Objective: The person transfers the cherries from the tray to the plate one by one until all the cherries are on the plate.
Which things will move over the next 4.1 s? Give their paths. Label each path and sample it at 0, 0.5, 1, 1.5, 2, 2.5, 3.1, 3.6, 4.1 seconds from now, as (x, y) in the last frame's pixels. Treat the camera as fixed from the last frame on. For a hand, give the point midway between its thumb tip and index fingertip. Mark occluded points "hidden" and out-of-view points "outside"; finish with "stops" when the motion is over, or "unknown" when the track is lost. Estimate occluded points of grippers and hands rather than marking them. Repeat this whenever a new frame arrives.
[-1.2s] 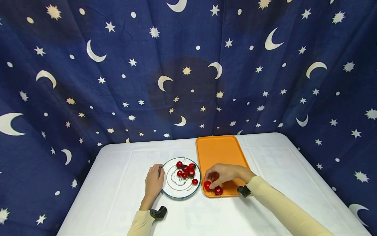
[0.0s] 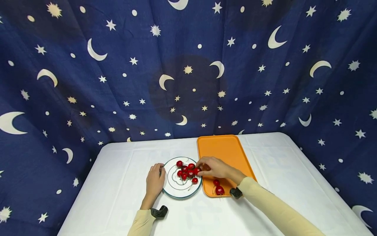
small red cherry: (216, 183) (216, 183) (216, 183) (215, 182) (214, 181) (213, 180) (210, 176) stops
right hand: (203, 172) (207, 170) (219, 177) (220, 182) (218, 183) (218, 184) (215, 178) (213, 174) (214, 175)

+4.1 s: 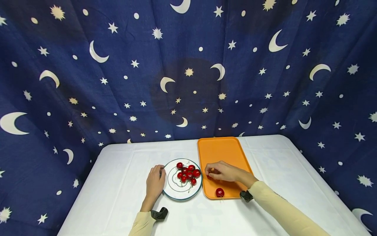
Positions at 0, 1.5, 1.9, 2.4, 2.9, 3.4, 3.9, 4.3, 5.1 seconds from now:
small red cherry: (209, 175) (206, 169) (203, 168) (197, 167) stops
right hand: (214, 177) (209, 167) (205, 164) (202, 164) (203, 167) (206, 167) (215, 176) (219, 185) (224, 192)

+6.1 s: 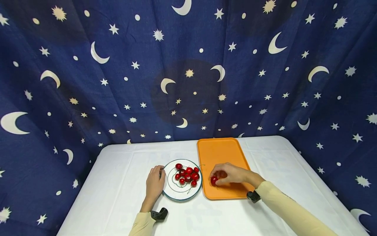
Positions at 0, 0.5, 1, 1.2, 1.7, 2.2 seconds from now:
large dark red cherry: (214, 180) (212, 176) (210, 173) (210, 172) (205, 172) hidden
right hand: (219, 182) (217, 177) (214, 176) (214, 175) (210, 173) unknown

